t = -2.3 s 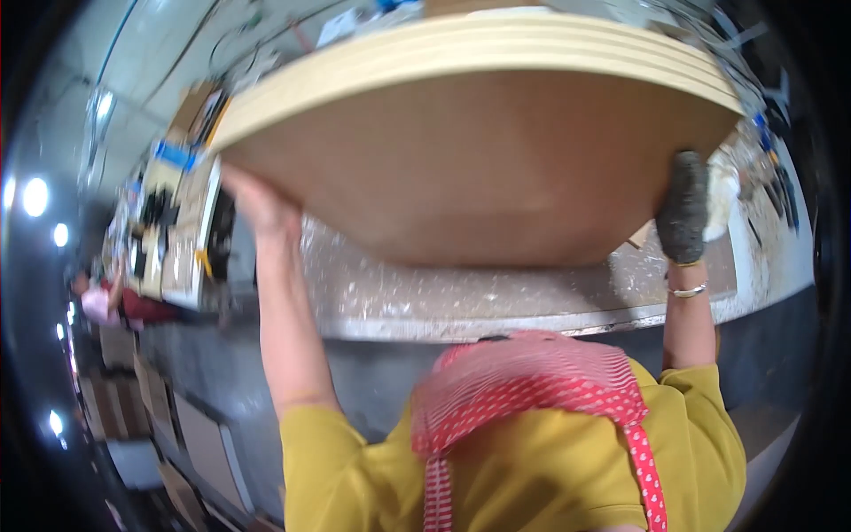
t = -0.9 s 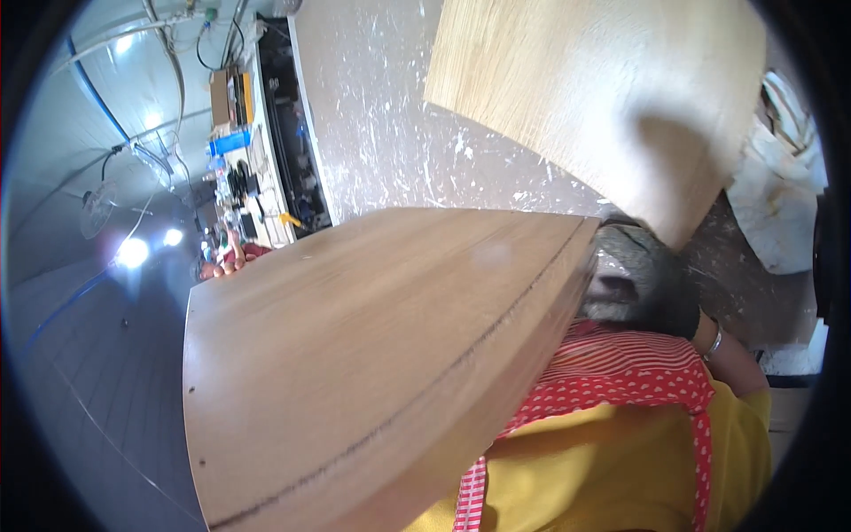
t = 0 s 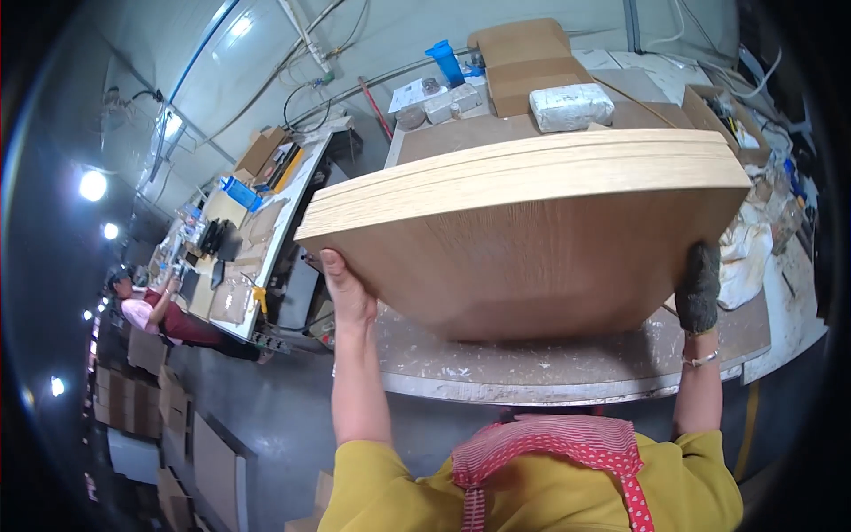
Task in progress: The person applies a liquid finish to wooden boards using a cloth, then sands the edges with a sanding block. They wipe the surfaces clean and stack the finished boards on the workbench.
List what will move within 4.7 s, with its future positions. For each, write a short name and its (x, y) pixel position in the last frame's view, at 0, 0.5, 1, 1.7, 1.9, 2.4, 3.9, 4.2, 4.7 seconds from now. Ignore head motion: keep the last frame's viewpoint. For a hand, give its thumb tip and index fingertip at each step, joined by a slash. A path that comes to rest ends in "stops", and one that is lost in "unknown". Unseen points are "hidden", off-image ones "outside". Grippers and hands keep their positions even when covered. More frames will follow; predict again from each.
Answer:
stack of wooden boards: (519, 239) (393, 245) (377, 348) (426, 339) (451, 358) (538, 366) (516, 255) (510, 264) (512, 297)
left hand: (317, 253)/(333, 217) (279, 347)/(268, 333) (289, 315)/(265, 321) (414, 449)/(321, 389) (434, 475)/(372, 437) (451, 310)/(464, 310) (399, 304)/(384, 278) (318, 255)/(355, 227) (283, 301)/(305, 254)
right hand: (683, 245)/(686, 225) (530, 131)/(523, 112) unknown

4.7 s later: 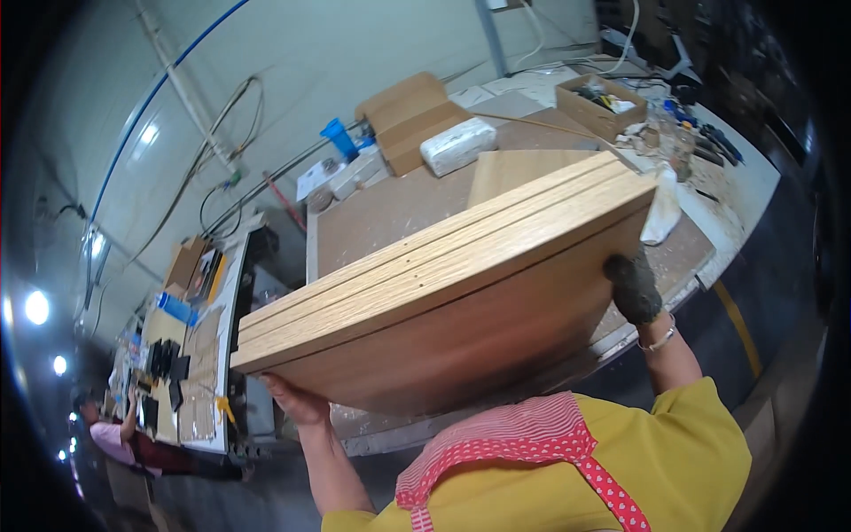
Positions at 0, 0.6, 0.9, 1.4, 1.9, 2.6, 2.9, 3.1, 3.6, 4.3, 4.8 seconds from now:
stack of wooden boards: (459, 306) (442, 285) (445, 324) (455, 363) (489, 346) (472, 380) (473, 383) (476, 386) (470, 389) (459, 388) (436, 393)
left hand: (257, 376)/(264, 332) (324, 363)/(337, 336) (324, 354)/(348, 346) (346, 385)/(368, 383) (374, 345)/(396, 350) (436, 283)/(436, 293) (440, 290)/(438, 301) (438, 297)/(430, 302) (366, 337)/(362, 325) (376, 481)/(387, 474) (332, 446)/(354, 453)
right hand: (599, 267)/(601, 239) (571, 275)/(576, 252) (571, 293)/(566, 278) (559, 315)/(550, 319) (587, 303)/(573, 312) (494, 459)/(496, 447) (490, 471)/(492, 472) (489, 467)/(493, 458) (584, 459)/(574, 454) (553, 409)/(548, 409) (492, 464)/(493, 458)

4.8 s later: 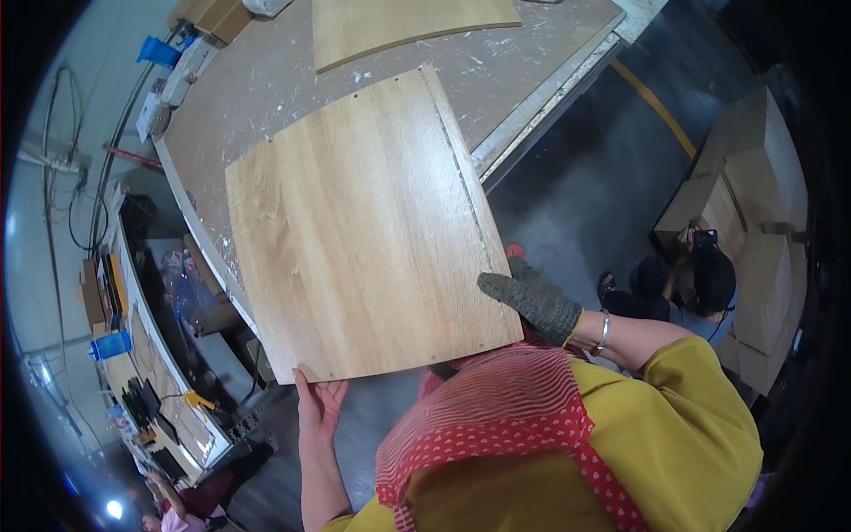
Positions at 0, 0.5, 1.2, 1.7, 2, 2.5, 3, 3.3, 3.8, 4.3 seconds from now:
stack of wooden boards: (366, 233) (367, 233) (347, 210) (353, 217) (348, 206) (349, 126) stops
single wooden board: (406, 23) (406, 23) (406, 23) (406, 23) (406, 23) (406, 23) (406, 23) (381, 25) (396, 23) (396, 6)
left hand: (295, 366)/(323, 358) (296, 360)/(321, 361) (268, 320)/(287, 316) (336, 345)/(332, 331) (337, 355)/(341, 333) (296, 194)/(274, 184) (446, 62)/(440, 67) (437, 85)/(435, 95) (455, 79)/(449, 86) (447, 46)/(441, 54)
right hand: (482, 282)/(476, 276) (480, 298)/(473, 288) (480, 288)/(467, 277) (465, 110)/(440, 87) (446, 93)/(442, 89) (528, 82)/(501, 66) outside outside outside outside

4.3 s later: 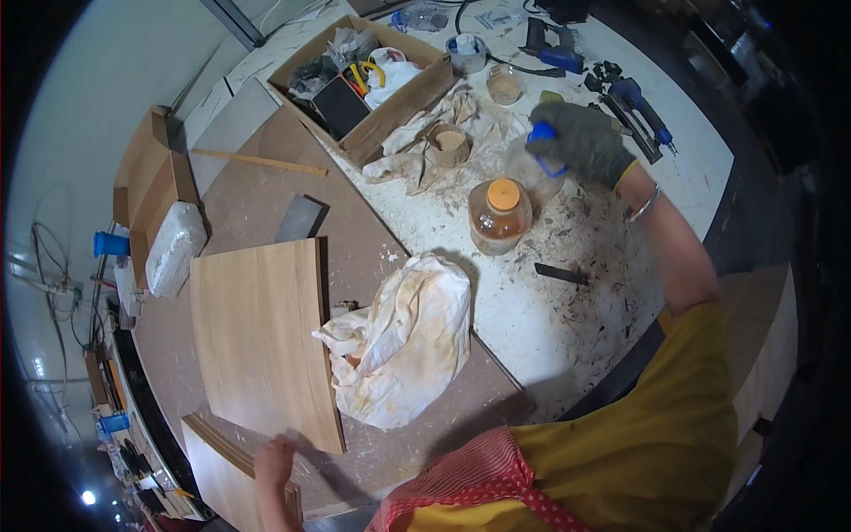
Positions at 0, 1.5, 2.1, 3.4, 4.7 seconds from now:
single wooden board: (263, 339) (241, 370) (195, 379) (182, 377) (277, 431)
clear bottle with blue cap: (535, 160) (553, 171) stops
small clear cup of tan finish: (504, 86) (519, 385) (385, 437) (371, 461) (371, 461)
thin metal blade: (561, 274) (561, 274) (561, 274) hidden (422, 402)
left hand: (290, 440)/(286, 447) (271, 416)/(256, 378) (157, 459)/(131, 425) (147, 421)/(121, 405) (314, 483)/(301, 468)
right hand: (536, 145)/(537, 113) (544, 376)/(512, 292) (424, 422)/(398, 368) (561, 254)/(561, 249) (445, 417)/(426, 404)

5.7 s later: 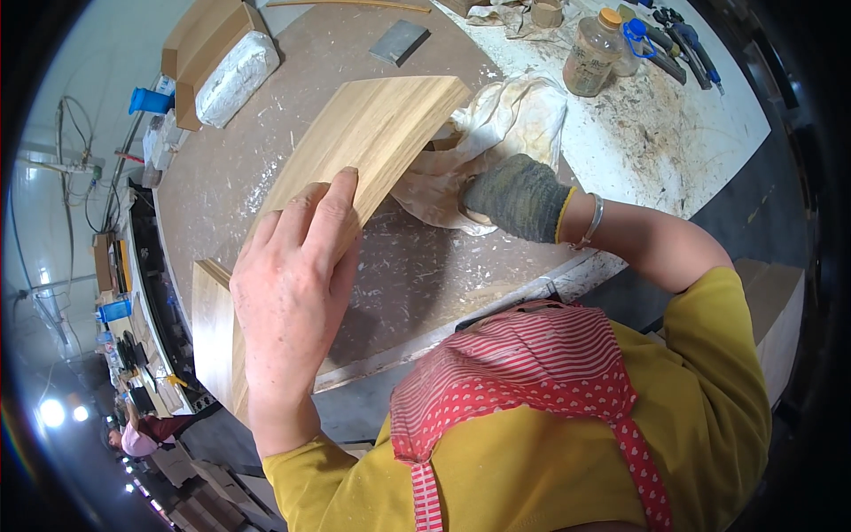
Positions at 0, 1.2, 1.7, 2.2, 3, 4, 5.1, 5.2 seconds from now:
single wooden board: (346, 166) (302, 156) (297, 155) (297, 157) (302, 196) (310, 186) (331, 153) (332, 153)
thin metal blade: hidden (488, 44) (464, 36) (469, 33) (529, 85) (512, 79) (510, 176) (507, 181)
left hand: (340, 238)/(346, 177) (310, 230)/(313, 162) (309, 225)/(310, 157) (310, 230)/(313, 160) (353, 249)/(356, 184) (354, 250)/(356, 182) (305, 242)/(315, 166) (305, 243)/(317, 166)
right hand: (488, 197)/(476, 195) (527, 82)/(494, 65) (511, 80)/(481, 50) (510, 87)/(484, 50) (555, 116)/(536, 84) (534, 122)/(518, 78) (535, 195)/(520, 180) (533, 198)/(519, 182)

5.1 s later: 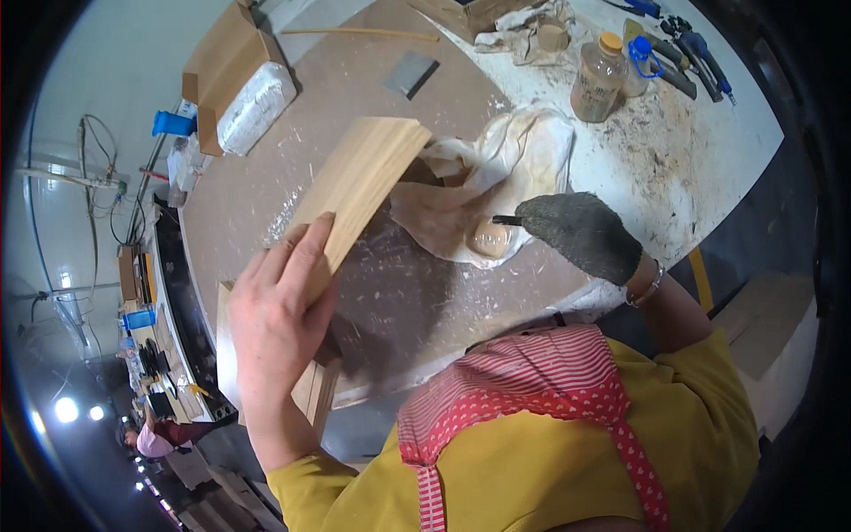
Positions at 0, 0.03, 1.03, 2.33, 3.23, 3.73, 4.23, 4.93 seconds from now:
single wooden board: (339, 206) (339, 206) (364, 228) (348, 211) (369, 229) (378, 225) (355, 249) (298, 232)
thin metal blade: (508, 219) (506, 225) (531, 154) (456, 125) (523, 154) (542, 179) (554, 175) hidden
left hand: (319, 284)/(324, 221) (319, 285)/(325, 221) (378, 310)/(393, 258) (333, 297)/(341, 235) (404, 295)/(415, 251) (415, 292)/(426, 246) (435, 275)/(437, 232) (291, 260)/(282, 224)
right hand: (538, 232)/(523, 218) (536, 235)/(522, 220) (556, 166)/(535, 152) (476, 149)/(474, 116) (540, 170)/(527, 156) (562, 186)/(557, 168) (586, 182)/(583, 149) (391, 97)/(373, 131)

